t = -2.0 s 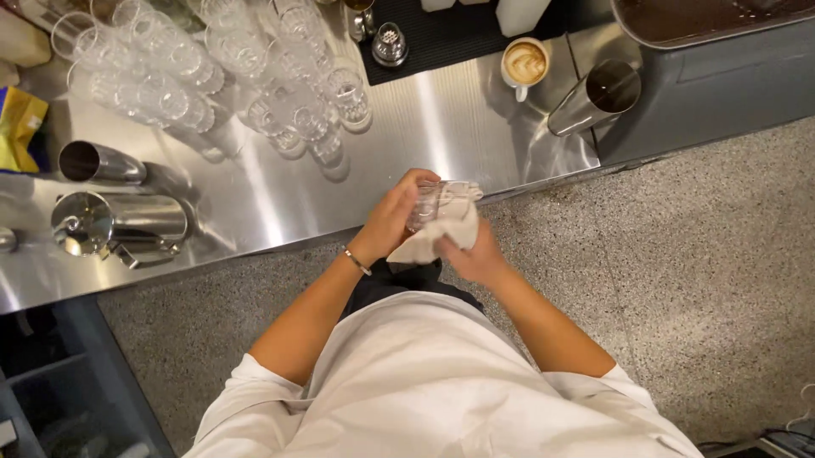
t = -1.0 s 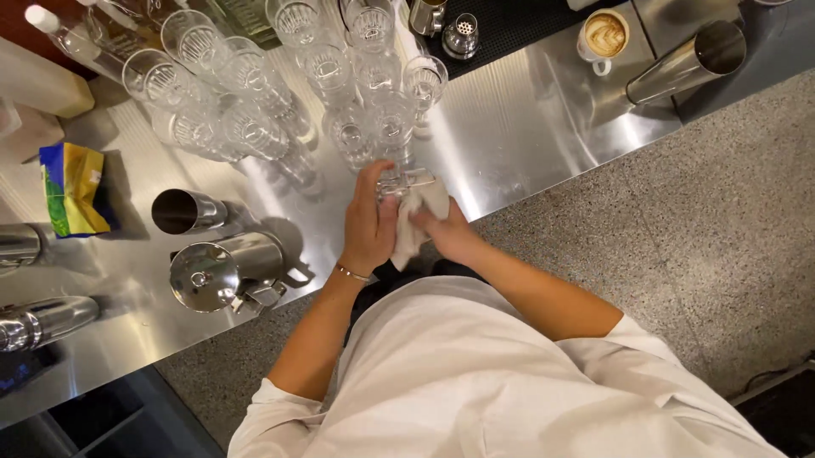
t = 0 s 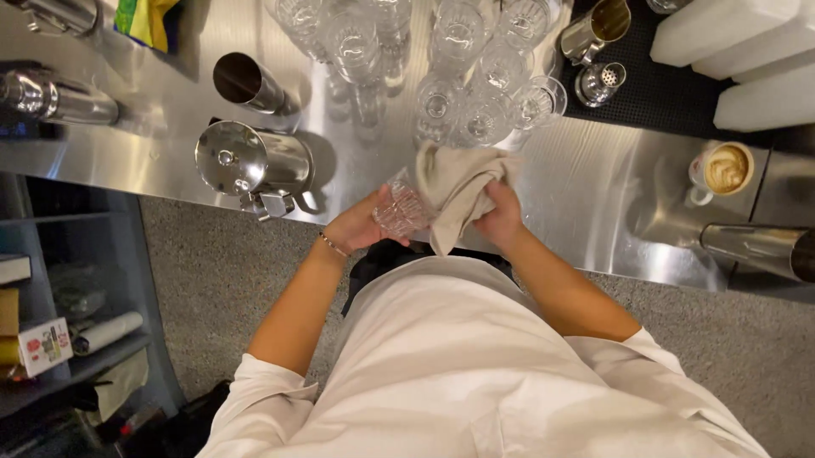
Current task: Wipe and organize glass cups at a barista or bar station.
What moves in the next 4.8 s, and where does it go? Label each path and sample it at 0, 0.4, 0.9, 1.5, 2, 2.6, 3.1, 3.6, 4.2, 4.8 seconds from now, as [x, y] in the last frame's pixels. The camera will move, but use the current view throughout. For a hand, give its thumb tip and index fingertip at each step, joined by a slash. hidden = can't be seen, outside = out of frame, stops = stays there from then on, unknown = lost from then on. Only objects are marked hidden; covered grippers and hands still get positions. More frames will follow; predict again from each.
beige cloth: [458, 188] [511, 165] [566, 159] [558, 185] [493, 142] [467, 192] [488, 188] [481, 190] [468, 193] [407, 227]
clear ribbed glass: [402, 207] [374, 166] stops
clear ribbed glass: [437, 100] [437, 100] [437, 100] [429, 133] [436, 170] [461, 181] [482, 180] [471, 181] [445, 173] [387, 206]
left hand: [383, 188]/[416, 198] [395, 184]/[355, 152] [434, 200]/[417, 172] [444, 154]/[428, 143] [410, 151]/[424, 118] [439, 148]/[465, 162] [468, 133]/[493, 157] [449, 144]/[462, 148] [420, 170]/[427, 156] [384, 193]/[397, 171]
right hand: [494, 187]/[477, 167] [574, 157]/[530, 135] [651, 162]/[593, 131] [618, 194]/[587, 175] [502, 208]/[487, 141] [450, 222]/[455, 191] [473, 215]/[481, 201] [466, 214]/[484, 201] [457, 196]/[468, 194] [401, 229]/[420, 228]

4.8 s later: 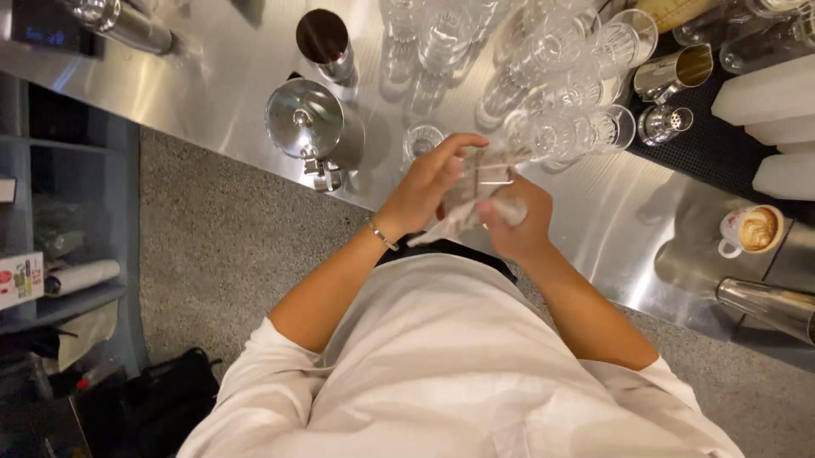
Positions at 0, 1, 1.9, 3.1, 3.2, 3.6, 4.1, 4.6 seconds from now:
beige cloth: [474, 204] [628, 188] [730, 169] [614, 240] [579, 239] [536, 277] [586, 352] [631, 453]
clear ribbed glass: [478, 176] [430, 121] [451, 121] stops
clear ribbed glass: [550, 135] [550, 135] [550, 135] [586, 179] [578, 199] [540, 258] [601, 326] [666, 446]
left hand: [470, 163]/[478, 144] [444, 154]/[415, 97] [524, 189]/[493, 135] [596, 160]/[594, 158] [583, 169]/[583, 178] [563, 230]/[554, 253] [616, 303]/[611, 309] outside/[691, 436]
right hand: [469, 204]/[486, 208] [679, 207]/[662, 167] [784, 207]/[766, 153] [608, 273]/[619, 203] [566, 272]/[583, 214] [510, 294]/[536, 267] [571, 328]/[589, 328] [622, 433]/[637, 432]

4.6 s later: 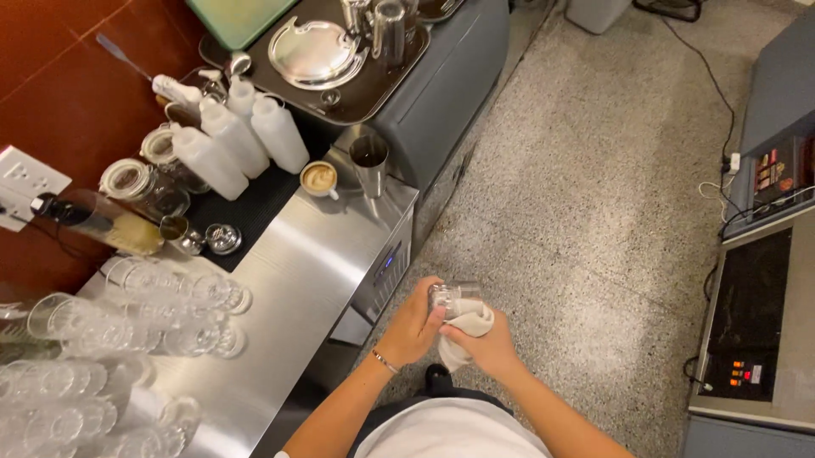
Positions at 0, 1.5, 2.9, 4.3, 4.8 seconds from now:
beige cloth: [465, 328] [576, 373] [298, 349] [245, 262] [243, 329]
clear ribbed glass: [455, 300] [579, 347] outside outside outside
clear ribbed glass: [219, 337] [219, 337] [219, 337] [198, 342] [206, 358]
left hand: [436, 305]/[438, 286] [582, 306]/[592, 299] outside [232, 336]/[175, 361] [227, 355]/[207, 349]
right hand: [443, 336]/[448, 318] [560, 365]/[572, 351] [320, 314]/[299, 318] [264, 228]/[239, 241] [262, 342]/[218, 335]

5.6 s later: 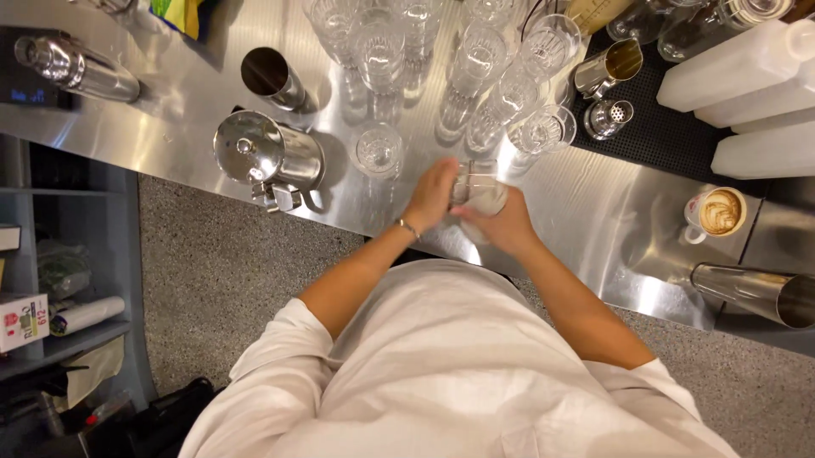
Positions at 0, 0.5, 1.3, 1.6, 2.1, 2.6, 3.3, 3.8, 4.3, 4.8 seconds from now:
beige cloth: [481, 204] [500, 204] [502, 196] [544, 167] [526, 194] [616, 183] [571, 207] [542, 216] [573, 204] [564, 208]
clear ribbed glass: [474, 186] [499, 177] [481, 190] [432, 171] [419, 168] stops
clear ribbed glass: [542, 131] [542, 131] [542, 131] [542, 131] [542, 131] [544, 126] [566, 193] [558, 199] [602, 189] [601, 190]
left hand: [453, 164]/[456, 175] [475, 162]/[480, 152] [478, 205]/[490, 175] [449, 194]/[415, 153] [429, 188]/[389, 179] [534, 167]/[498, 126] [533, 193]/[534, 161] [518, 161]/[527, 173] [542, 159]/[552, 168] [551, 153]/[568, 153]
right hand: [454, 215]/[462, 195] [477, 210]/[482, 189] [487, 208]/[488, 195] [586, 167]/[560, 152] [551, 187]/[534, 173] [667, 202]/[638, 170] [571, 233]/[572, 195] [523, 236]/[541, 192] [545, 209]/[552, 191] [540, 210]/[547, 191]

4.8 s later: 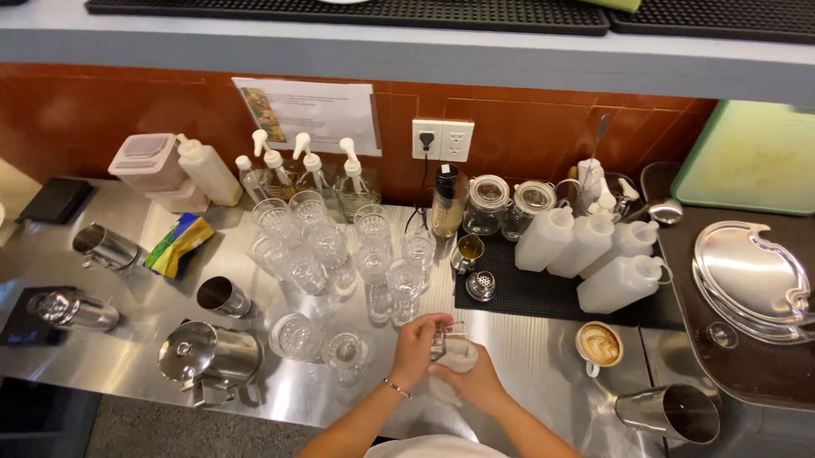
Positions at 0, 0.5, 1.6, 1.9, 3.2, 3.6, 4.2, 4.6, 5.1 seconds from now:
beige cloth: [453, 364] [399, 388] outside outside outside outside outside outside outside
clear ribbed glass: [450, 341] [386, 365] outside outside outside outside outside outside outside
left hand: [434, 321]/[449, 319] [367, 340]/[381, 327] outside outside outside outside outside outside outside
right hand: [433, 369]/[437, 352] [402, 402]/[387, 381] outside outside outside outside outside outside outside

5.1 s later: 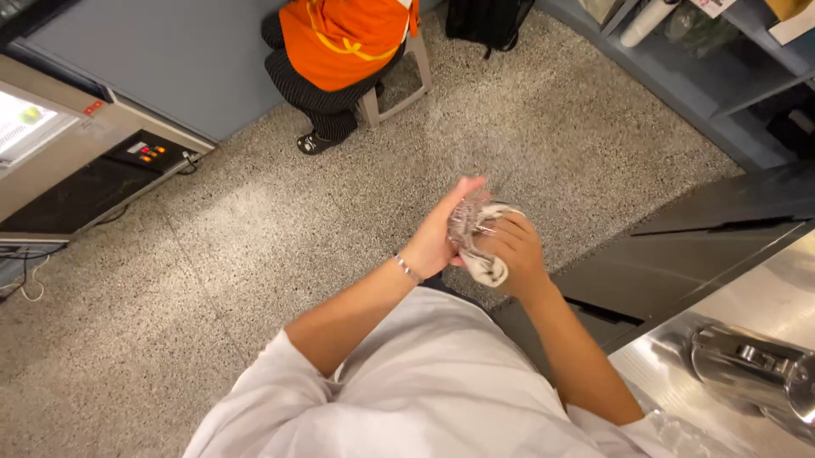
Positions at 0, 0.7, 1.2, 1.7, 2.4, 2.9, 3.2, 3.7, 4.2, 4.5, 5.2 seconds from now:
beige cloth: [484, 252] [486, 234] [509, 238] [604, 316] outside outside outside outside outside outside outside
clear ribbed glass: [476, 224] [469, 208] [499, 210] [592, 274] outside outside outside outside stops
left hand: [463, 187]/[483, 171] [462, 198]/[465, 164] [491, 203]/[493, 162] [558, 258]/[571, 264] [607, 456]/outside [615, 430]/outside [615, 421]/outside outside outside outside outside
right hand: [460, 247]/[476, 234] [456, 244]/[471, 235] [494, 233]/[507, 224] [608, 323]/[607, 311] outside outside outside outside outside outside outside

